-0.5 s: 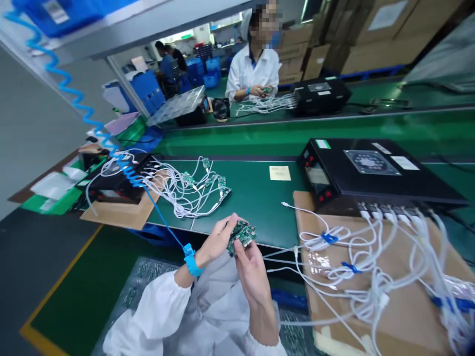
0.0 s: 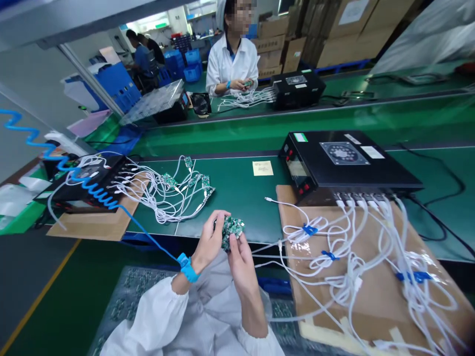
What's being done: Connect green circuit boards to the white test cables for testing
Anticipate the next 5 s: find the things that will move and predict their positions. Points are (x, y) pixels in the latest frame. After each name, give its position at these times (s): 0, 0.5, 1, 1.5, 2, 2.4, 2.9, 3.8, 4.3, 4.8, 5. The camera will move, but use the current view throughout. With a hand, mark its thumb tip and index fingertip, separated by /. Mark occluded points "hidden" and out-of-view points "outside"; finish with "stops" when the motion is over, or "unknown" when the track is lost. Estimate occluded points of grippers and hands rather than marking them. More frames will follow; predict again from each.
bunch of green circuit boards: (232, 230) (224, 241) (233, 246) (227, 242) (247, 258) (254, 260) (265, 263) (251, 232) (245, 213) (248, 219) (245, 226)
white test cable: (282, 203) (282, 203) (282, 203) (285, 200) (284, 204) (310, 205) (314, 205) (288, 207) (278, 215) (288, 207) (284, 214)
gray test cable: hidden hidden hidden hidden hidden hidden hidden (295, 200) (282, 213) (295, 210) (291, 213)
left hand: (222, 212)/(231, 217) (213, 214)/(225, 220) (230, 220)/(245, 234) (227, 222)/(226, 224) (253, 238)/(254, 240) (260, 240)/(262, 243) (274, 246)/(277, 243) (257, 212)/(261, 212) (243, 194)/(244, 194) (252, 204)/(261, 204) (252, 210)/(264, 216)
right hand: (232, 233)/(228, 223) (231, 239)/(223, 228) (237, 245)/(254, 234) (289, 221)/(290, 210) (285, 208)/(284, 208) (298, 212)/(302, 213) (306, 211)/(311, 216) (276, 208)/(279, 208) (266, 218)/(269, 220) (274, 211)/(277, 212) (272, 217)/(274, 217)

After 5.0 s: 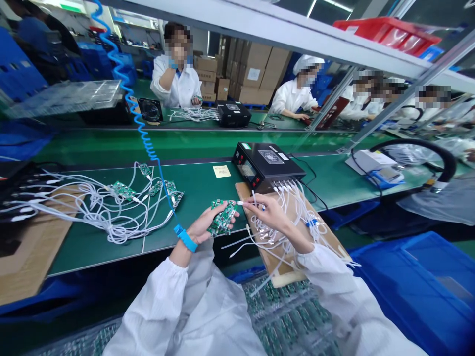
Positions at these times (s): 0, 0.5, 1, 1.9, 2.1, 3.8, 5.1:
bunch of green circuit boards: (223, 218) (224, 222) (222, 228) (222, 223) (221, 219) (216, 203) (225, 199)
white test cable: (246, 204) (247, 208) (247, 218) (246, 216) (246, 215) (244, 206) (246, 202)
gray test cable: (255, 198) (253, 202) (252, 211) (254, 210) (253, 208) (247, 202) (249, 202)
left hand: (228, 202)/(236, 206) (233, 206)/(238, 213) (236, 216)/(238, 218) (231, 203)/(234, 209) (226, 198)/(230, 205) (223, 198)/(216, 193) (235, 196)/(227, 189)
right hand: (243, 203)/(243, 205) (244, 209)/(242, 210) (243, 219)/(242, 221) (243, 216)/(243, 221) (243, 213)/(243, 217) (238, 213)/(238, 212) (241, 200)/(239, 196)

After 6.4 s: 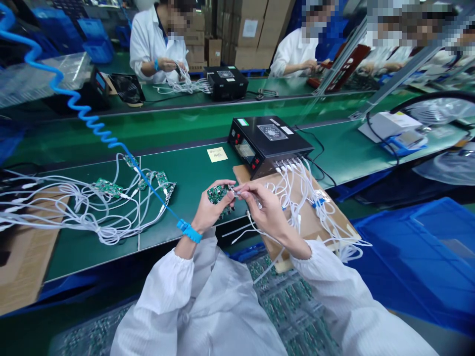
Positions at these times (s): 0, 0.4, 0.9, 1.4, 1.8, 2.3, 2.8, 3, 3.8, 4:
bunch of green circuit boards: (219, 195) (220, 196) (219, 194) (207, 191) (205, 198) (236, 238) (239, 234) (239, 229) (236, 213) (240, 215)
white test cable: (243, 196) (243, 196) (242, 195) (235, 187) (242, 181) stops
gray test cable: (247, 193) (247, 193) (246, 192) (234, 190) (232, 205) stops
white test cable: hidden hidden hidden hidden (250, 216) (256, 221) (253, 226) (255, 223) (255, 215) (257, 218)
left hand: (237, 192)/(236, 185) (238, 194)/(236, 187) (238, 192)/(236, 185) (219, 178)/(215, 171) (224, 198)/(222, 192) (247, 242)/(244, 230) (254, 238)/(253, 235) (253, 231)/(255, 226) (247, 213)/(251, 209) (251, 218)/(255, 210)
right hand: (243, 192)/(239, 192) (243, 193)/(238, 194) (241, 193)/(236, 193) (228, 186)/(222, 181) (249, 226)/(251, 219) (254, 226)/(256, 225) (257, 237)/(259, 233) (265, 235)/(260, 233) (260, 230)/(261, 231) (253, 221)/(250, 209)

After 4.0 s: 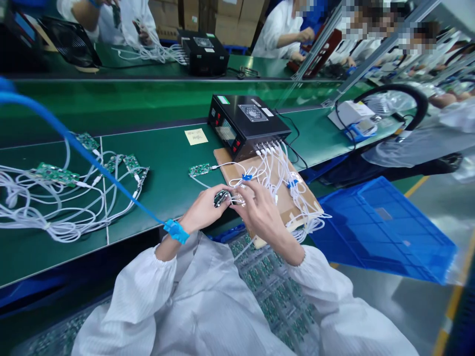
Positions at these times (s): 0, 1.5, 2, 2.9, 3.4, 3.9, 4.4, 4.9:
bunch of green circuit boards: (221, 199) (194, 190) (197, 196) (194, 208) (187, 195) (185, 196) (190, 201) (190, 198)
green circuit board: hidden (209, 179) (209, 187) (208, 213) (213, 199) (211, 184) stops
white test cable: (238, 201) (230, 182) (230, 184) (228, 206) (233, 198) (231, 192) stops
gray test cable: hidden (240, 183) (241, 183) (238, 196) (241, 195) (242, 193) (243, 193) (242, 180)
left hand: (232, 201)/(236, 192) (205, 171)/(198, 171) (211, 187)/(209, 180) (213, 209)/(214, 206) (212, 195)/(206, 192) (203, 182)/(201, 197) (206, 184)/(204, 202) (204, 179)/(203, 192)
right hand: (235, 204)/(232, 192) (234, 184)/(233, 189) (232, 184)/(234, 191) (227, 204)/(234, 211) (231, 198)/(225, 203) (228, 192)/(225, 199) (230, 191)/(222, 192) (249, 177)/(236, 180)

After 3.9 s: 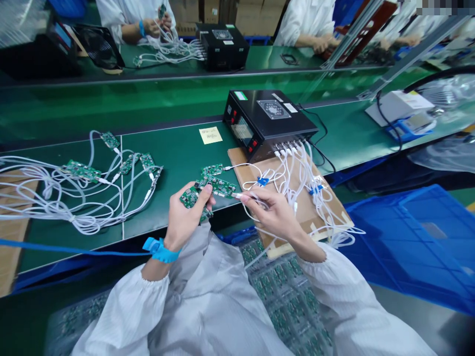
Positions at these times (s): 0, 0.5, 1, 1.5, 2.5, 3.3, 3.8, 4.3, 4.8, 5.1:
bunch of green circuit boards: (194, 200) (199, 204) (200, 201) (204, 196) (224, 207) (224, 210) (222, 203) (217, 200) (197, 223) (203, 225)
green circuit board: (223, 188) (224, 188) (224, 187) (226, 192) (244, 207) (245, 210) (246, 205) (236, 198) (216, 191) (216, 192)
white test cable: (243, 197) (245, 196) (246, 194) (251, 211) (259, 230) (258, 234) (257, 232) (243, 217) (227, 209) (233, 220)
gray test cable: (256, 200) (257, 200) (257, 185) (270, 177) (251, 194) (251, 197) (250, 194) (232, 196) stops
left hand: (214, 186)/(211, 200) (217, 188)/(214, 206) (215, 182)/(214, 196) (221, 185)/(217, 169) (242, 191)/(242, 190) (246, 199)/(241, 200) (243, 186)/(239, 191) (234, 178)/(231, 184) (207, 205)/(199, 195) (215, 207)/(208, 197)
right hand: (241, 197)/(237, 204) (242, 197)/(234, 197) (265, 182)/(250, 184) (277, 164)/(268, 184) (252, 195)/(247, 194) (251, 201)/(242, 201) (256, 204)/(257, 190) (239, 216)/(240, 224) (222, 212)/(228, 212) (236, 211)/(241, 213)

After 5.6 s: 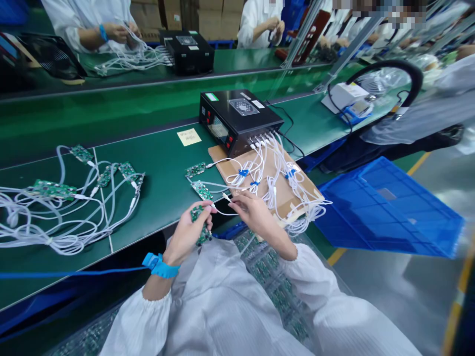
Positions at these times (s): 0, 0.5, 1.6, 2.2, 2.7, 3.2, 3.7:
bunch of green circuit boards: (200, 222) (219, 212) (210, 223) (208, 218) (204, 226) (234, 211) (224, 204)
white test cable: (229, 200) (244, 215) (235, 215) (235, 214) (236, 212) (252, 209) (250, 208)
left hand: (215, 204)/(212, 200) (237, 199)/(233, 197) (229, 208)/(225, 202) (224, 202)/(220, 196) (222, 211)/(219, 206) (253, 194)/(247, 190) (226, 187)/(221, 176)
right hand: (230, 204)/(230, 203) (262, 220)/(252, 217) (272, 217)/(254, 209) (276, 222)/(262, 224) (275, 207)/(272, 207) (252, 221)/(248, 209) (258, 205)/(256, 210)

